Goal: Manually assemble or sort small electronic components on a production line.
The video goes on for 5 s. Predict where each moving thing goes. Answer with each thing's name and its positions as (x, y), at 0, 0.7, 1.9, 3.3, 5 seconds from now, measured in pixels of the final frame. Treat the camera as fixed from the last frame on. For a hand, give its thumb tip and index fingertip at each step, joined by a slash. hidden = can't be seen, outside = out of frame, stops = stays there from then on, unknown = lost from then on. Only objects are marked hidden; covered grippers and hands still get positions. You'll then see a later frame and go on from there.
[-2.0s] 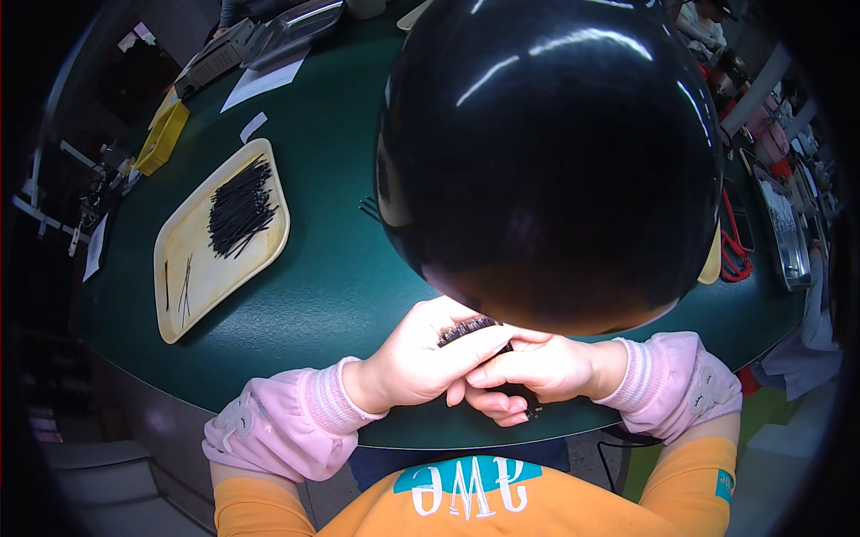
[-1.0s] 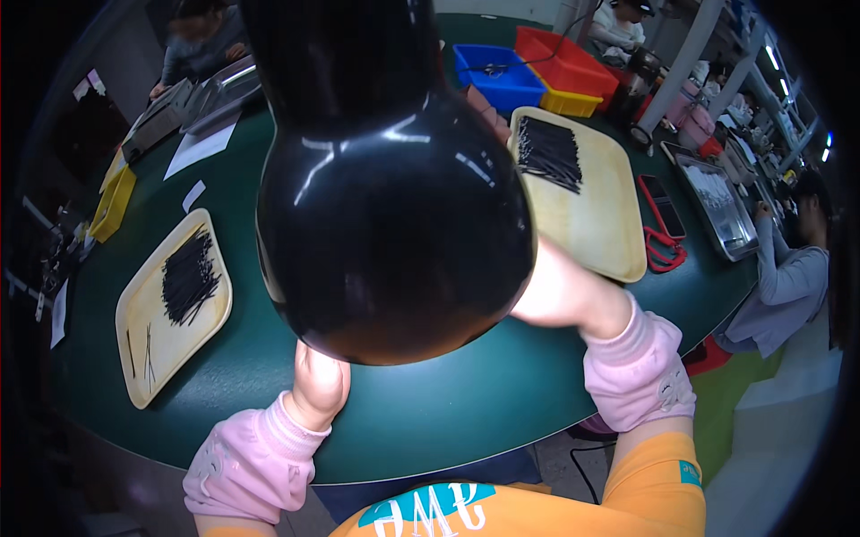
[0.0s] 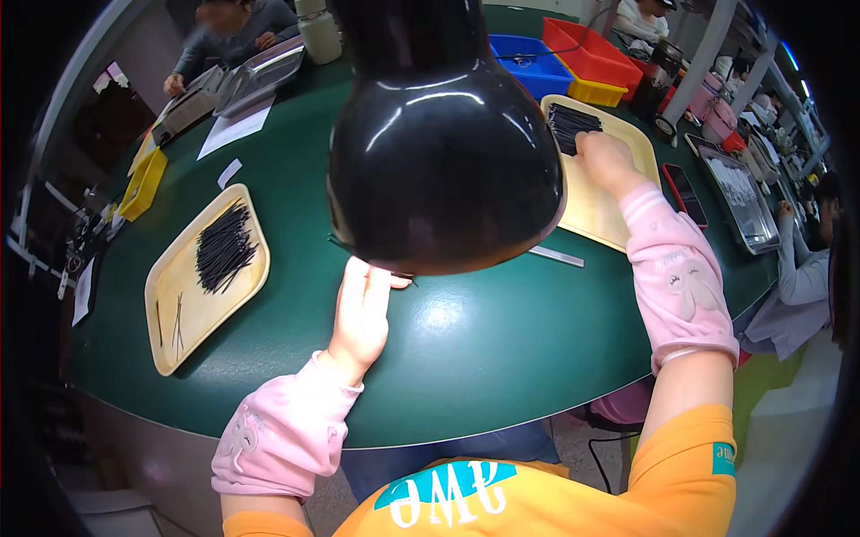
crumpled brown cloth: (519, 106) (519, 106) (519, 106) (519, 106) (486, 116)
left hand: (382, 269)/(401, 259) (400, 260)/(368, 213) (523, 360)/(515, 306) (421, 373)/(406, 311) (356, 328)/(346, 304)
right hand: (577, 157)/(582, 151) (517, 251)/(525, 250) (517, 250)/(516, 257) (559, 194)/(507, 199) (494, 125)/(494, 111)

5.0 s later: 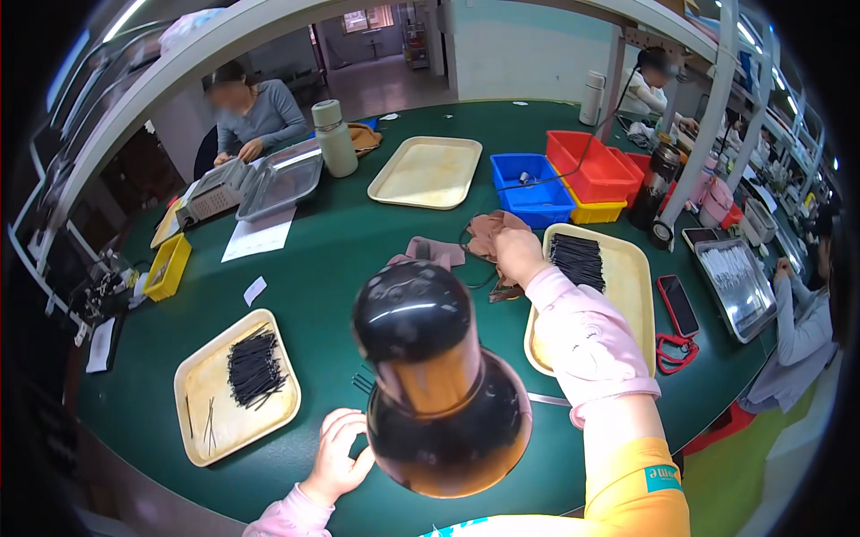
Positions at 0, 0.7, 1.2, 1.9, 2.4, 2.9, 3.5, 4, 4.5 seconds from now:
bundle of thin black rods: hidden hidden hidden hidden hidden hidden (241, 370) (268, 367) (264, 358)
mauve pink cloth: (430, 255) (415, 267) (414, 272) (422, 213) (409, 244) (399, 255) stops
left hand: (378, 448)/(370, 430) (373, 448)/(367, 432) (376, 444)/(366, 436) (392, 447)/(379, 438) (389, 447)/(378, 438) (388, 445)/(376, 436) (298, 396)/(285, 378) (268, 391)/(258, 354) (259, 373)/(256, 353)
right hand: (502, 253)/(502, 237) (441, 252)/(450, 248) (434, 260)/(447, 256) (434, 205)/(454, 212) (435, 247)/(445, 244) (519, 207)/(476, 226) (480, 483)/(495, 485) (481, 500)/(459, 495) (467, 488)/(456, 489)

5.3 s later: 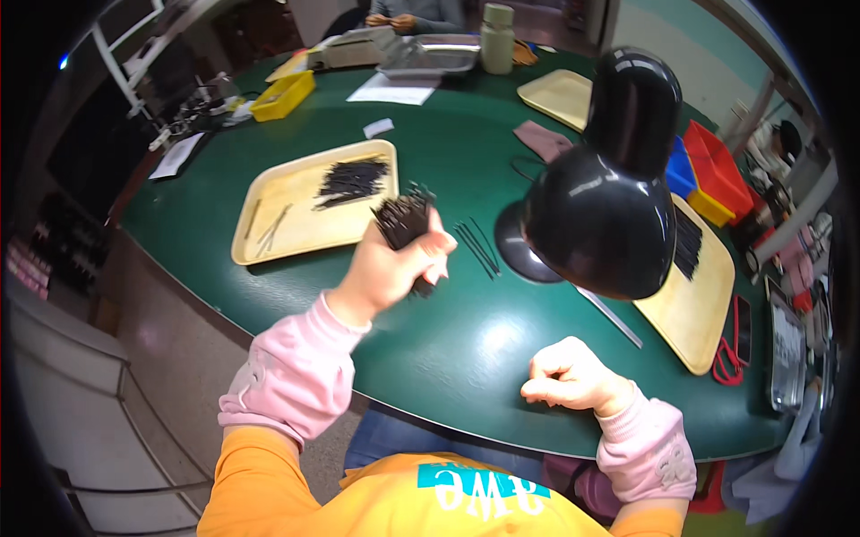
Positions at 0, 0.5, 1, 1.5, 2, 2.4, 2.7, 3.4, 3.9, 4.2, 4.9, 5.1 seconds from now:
bundle of thin black rods: (408, 239) (523, 329) (513, 311) (517, 336) (514, 336) (512, 311) (450, 268) (413, 286) (369, 227) (405, 280) (532, 328) (515, 318)
left hand: (446, 235)/(434, 243) (547, 352)/(551, 335) (537, 318)/(537, 310) (539, 303)/(560, 309) (531, 320)/(555, 272) (530, 310)/(545, 293) (480, 233)/(480, 262) (459, 262)/(448, 267) (422, 178)/(411, 206) (469, 255)/(449, 266) (548, 348)/(545, 343) (542, 340)/(533, 347)
right hand: (523, 395)/(541, 398) (524, 378)/(546, 307) (501, 376)/(524, 277) (486, 374)/(484, 378) (497, 372)/(507, 381) (492, 341)/(490, 346) (486, 330)/(482, 311) (388, 481)/(391, 466) (290, 367)/(287, 359) (333, 499)/(340, 487) (558, 333)/(568, 294) (571, 305)/(582, 268)

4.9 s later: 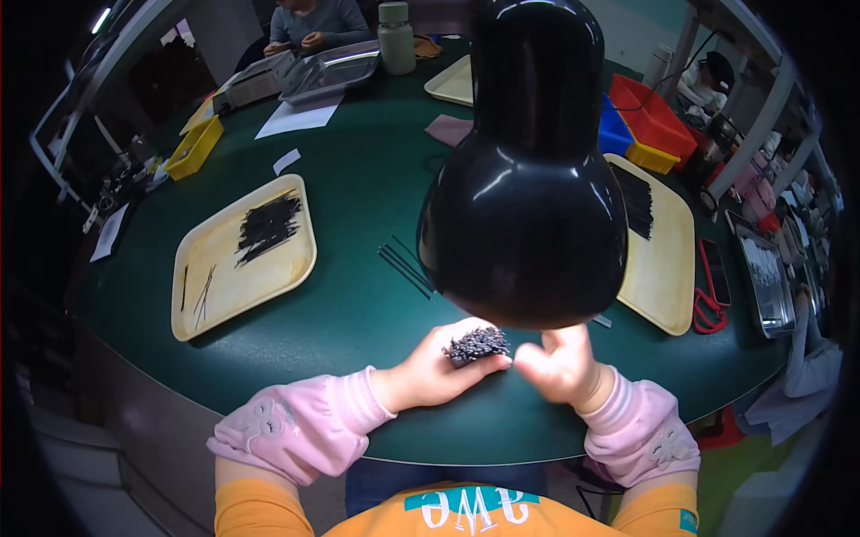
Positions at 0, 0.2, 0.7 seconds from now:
bundle of thin black rods: (477, 348) (455, 345) (449, 391)
left hand: (503, 359)/(499, 354) (494, 353)/(488, 362) (484, 365)/(489, 355)
right hand: (508, 345)/(509, 300) (517, 308)/(520, 265) (506, 336)/(504, 293)

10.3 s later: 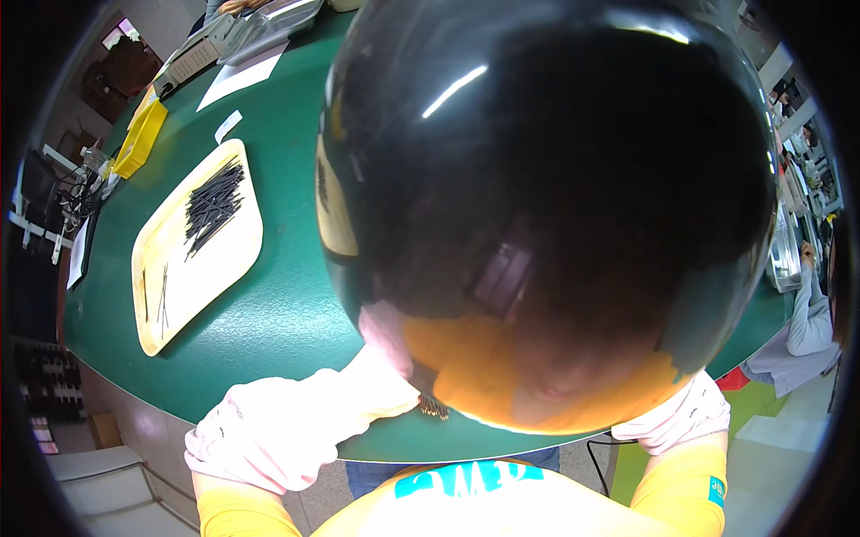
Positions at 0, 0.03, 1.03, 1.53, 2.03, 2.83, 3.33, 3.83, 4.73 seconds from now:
left hand: (489, 353)/(488, 348) (488, 351)/(483, 346) (488, 347)/(482, 341) (481, 338)/(475, 336) (468, 331)/(465, 328) (479, 334)/(469, 338) (479, 338)/(472, 336) (472, 332)/(467, 327) (476, 348)/(483, 349)
right hand: (491, 331)/(485, 301) (491, 332)/(484, 300) (494, 339)/(482, 288) (493, 339)/(479, 294) (497, 338)/(482, 299) (494, 338)/(478, 306) (492, 335)/(477, 308) (490, 330)/(476, 307) (484, 321)/(477, 283)

